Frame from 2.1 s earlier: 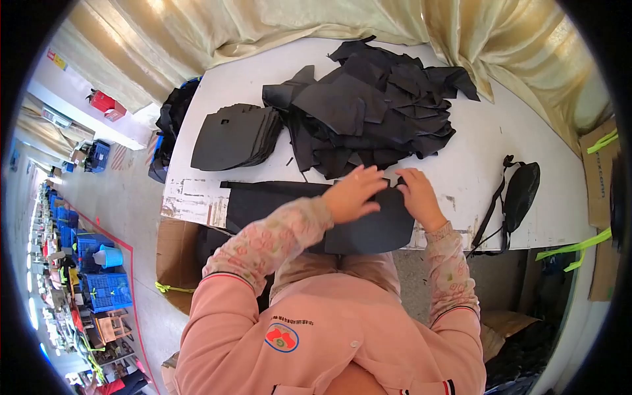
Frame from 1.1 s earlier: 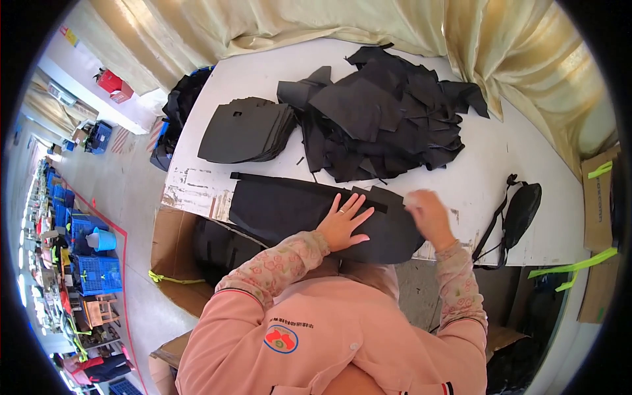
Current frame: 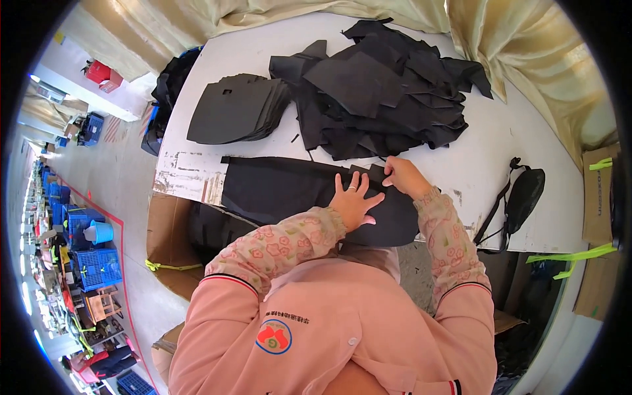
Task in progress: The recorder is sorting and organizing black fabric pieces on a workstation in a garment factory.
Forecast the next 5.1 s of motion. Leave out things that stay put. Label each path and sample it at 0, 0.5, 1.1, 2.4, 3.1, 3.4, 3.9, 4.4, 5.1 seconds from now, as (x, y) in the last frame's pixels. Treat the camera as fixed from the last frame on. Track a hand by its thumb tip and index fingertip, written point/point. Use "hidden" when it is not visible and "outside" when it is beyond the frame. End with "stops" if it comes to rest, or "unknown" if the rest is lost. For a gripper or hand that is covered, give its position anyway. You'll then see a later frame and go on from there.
long black fabric piece with strap: (298, 190) (258, 251) (258, 251) (258, 251) (258, 251) (258, 251) (258, 251) (258, 251) hidden
long black fabric piece with strap: (348, 83) (348, 83) (353, 70) (353, 101) (367, 103) (356, 113) (339, 114) (282, 159) (334, 202)
left hand: (373, 224)/(384, 196) (370, 218)/(375, 189) (332, 159)/(327, 136) (347, 56)/(334, 46) (356, 72)/(347, 52) (359, 65)/(353, 47) (299, 54)/(295, 36) (202, 137)/(207, 121) (256, 168)/(251, 161)
right hand: (387, 183)/(391, 172) (378, 144)/(384, 136) (377, 74)/(374, 67) (425, 48)/(418, 27) (430, 51)/(422, 23) (369, 72)/(379, 31) (446, 73)/(435, 50) (423, 223)/(425, 206) (429, 208)/(431, 201)

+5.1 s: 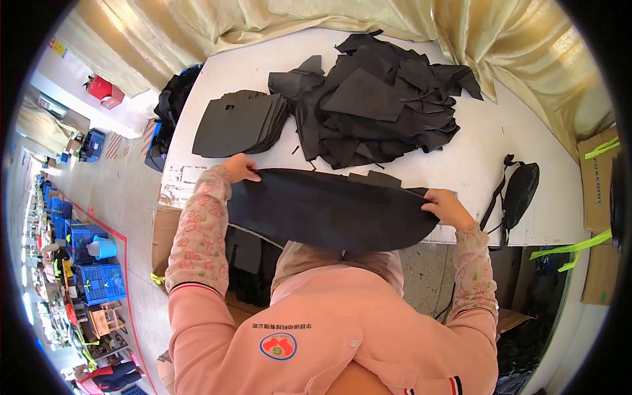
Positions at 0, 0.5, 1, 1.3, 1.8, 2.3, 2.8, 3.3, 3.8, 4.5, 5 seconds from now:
long black fabric piece with strap: (334, 209) (329, 207) (312, 207) (299, 213) (290, 214) (283, 211) (313, 220) (307, 211) (303, 234) (235, 204) (300, 205)
dark grey slotted panel: (234, 122) (234, 122) (234, 122) (234, 122) (240, 123) (222, 122) (262, 126) (276, 150) (315, 182) (330, 208) (378, 208)
left hand: (258, 180)/(253, 174) (254, 172)/(253, 165) (244, 157)/(238, 166) (302, 169)/(298, 169) (243, 151)/(243, 132) (230, 145)/(231, 129) (256, 168)/(255, 139) (252, 196)/(254, 176) (296, 224)/(300, 188) (322, 172)/(321, 164) (187, 165)/(189, 168)
right hand: (426, 209)/(427, 203) (375, 239)/(375, 201) (374, 222)/(372, 193) (301, 166)/(295, 160) (335, 169)/(328, 169) (321, 173)/(323, 174) (343, 131)/(346, 123) (319, 146)/(324, 144) (344, 155)/(338, 146) (360, 183)/(344, 157) (393, 184)/(387, 171)

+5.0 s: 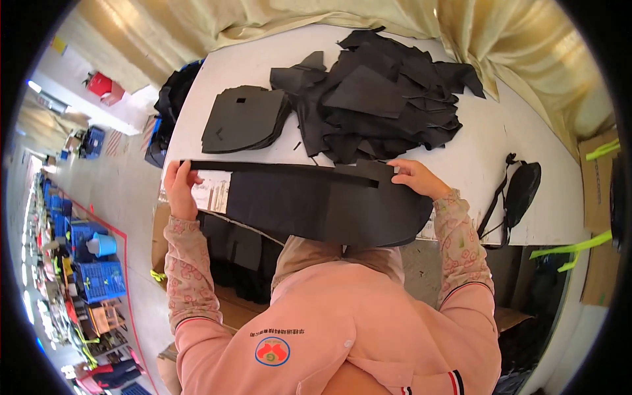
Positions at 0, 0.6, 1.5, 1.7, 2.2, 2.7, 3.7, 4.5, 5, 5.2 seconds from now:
long black fabric piece with strap: (367, 93) (367, 93) (367, 93) (367, 93) (367, 93) (360, 92) (353, 130) (348, 160) (334, 174) (322, 179)
left hand: (187, 162)/(189, 165) (374, 183)/(377, 171) (374, 195)/(388, 187) (374, 194)/(390, 185) (366, 237)/(382, 202) (370, 209)/(372, 172) (309, 105)/(314, 94) (348, 136)/(343, 117) (343, 140)/(342, 125) (335, 152)/(322, 100)
right hand: (395, 181)/(388, 168) (396, 202)/(392, 174) (396, 199)/(396, 172) (396, 200)/(396, 172) (402, 154)/(405, 137) (391, 100)/(392, 96) (398, 86)/(401, 77) (393, 105)/(390, 89) (400, 117)/(387, 93) (408, 125)/(392, 105)

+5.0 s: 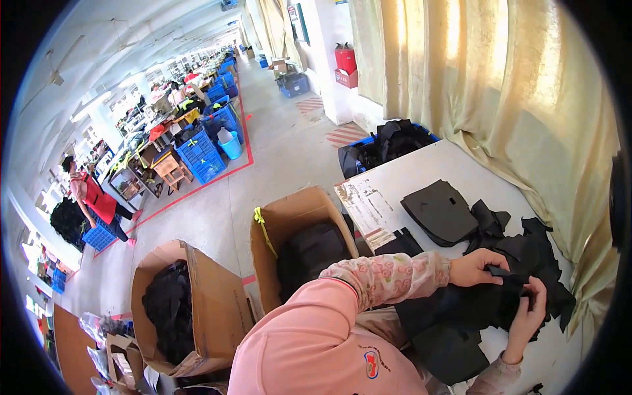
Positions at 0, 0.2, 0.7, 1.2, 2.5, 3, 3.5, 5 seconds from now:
long black fabric piece with strap: (479, 298) (475, 295) (463, 299) (449, 290) (424, 310) (429, 295) (422, 303) (416, 316)
dark grey slotted panel: (439, 211) (439, 211) (439, 211) (439, 211) (439, 211) (439, 211) (439, 212) (471, 304)
left hand: (499, 285)/(505, 278) (493, 288)/(511, 257) (485, 279)/(494, 273) (422, 214)/(434, 212) (398, 238)/(397, 232) (448, 264)/(443, 257) (426, 235)/(434, 220) (453, 308)/(475, 289)
right hand: (526, 298)/(533, 280) (526, 305)/(530, 288) (514, 311)/(515, 300) (479, 354)/(483, 346) (434, 356)/(455, 336) (451, 290)/(460, 274) (463, 297)/(463, 296) (479, 310)/(481, 299)

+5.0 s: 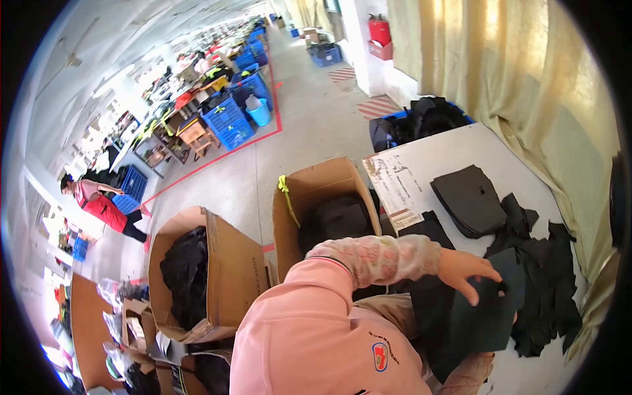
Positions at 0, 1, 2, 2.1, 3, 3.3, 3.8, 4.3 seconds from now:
long black fabric piece with strap: (432, 306) (426, 285) (485, 336) stops
dark grey slotted panel: (488, 304) (473, 329) (463, 350) (463, 349) (462, 358) (461, 350) (462, 352) (471, 349)
long black fabric piece with strap: hidden hidden hidden hidden (528, 303) (528, 303) (549, 297) (543, 316)
left hand: (470, 306)/(495, 289) (515, 239)/(511, 239) (482, 336)/(486, 331) (475, 336)/(480, 334) (448, 353)/(479, 350) (430, 350)/(461, 346) (432, 351)/(460, 346) (540, 314)/(575, 287)
right hand: (495, 311)/(499, 300) (506, 323)/(512, 307) (483, 351)/(503, 335) (483, 350)/(503, 335) (493, 350)/(508, 342) (522, 325)/(533, 325) (566, 307)/(570, 308) (551, 311)/(556, 308)

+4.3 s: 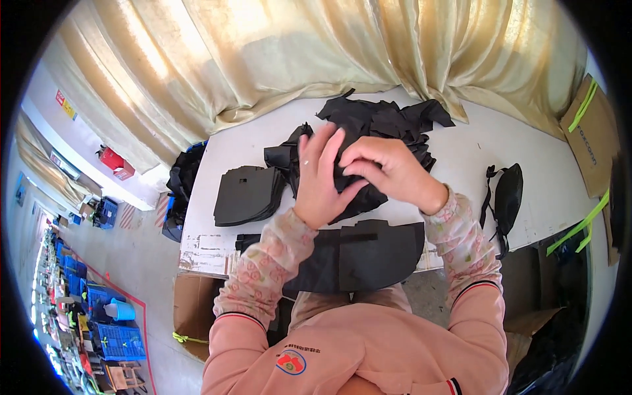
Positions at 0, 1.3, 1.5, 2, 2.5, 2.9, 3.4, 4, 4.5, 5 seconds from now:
long black fabric piece with strap: (354, 183) (386, 207) (407, 209) (366, 217) (345, 256) (333, 245) (305, 269) (333, 261) (325, 263) (312, 268)
left hand: (359, 179)/(341, 133) (349, 182)/(351, 165) (341, 193)/(342, 141) (352, 208)/(352, 195) (345, 253)/(362, 229) (302, 237)/(303, 222) (241, 268)/(239, 252) (264, 247)/(260, 232) (253, 244)/(252, 235) (310, 226)/(302, 226)
right hand: (352, 172)/(350, 165) (431, 211)/(435, 209) (489, 194)/(483, 188) (377, 223)/(384, 198) (367, 263)/(369, 255) (406, 262)/(404, 259) (419, 269)/(419, 264) (413, 235)/(409, 230) (373, 276)/(365, 247) (324, 246)/(316, 215)

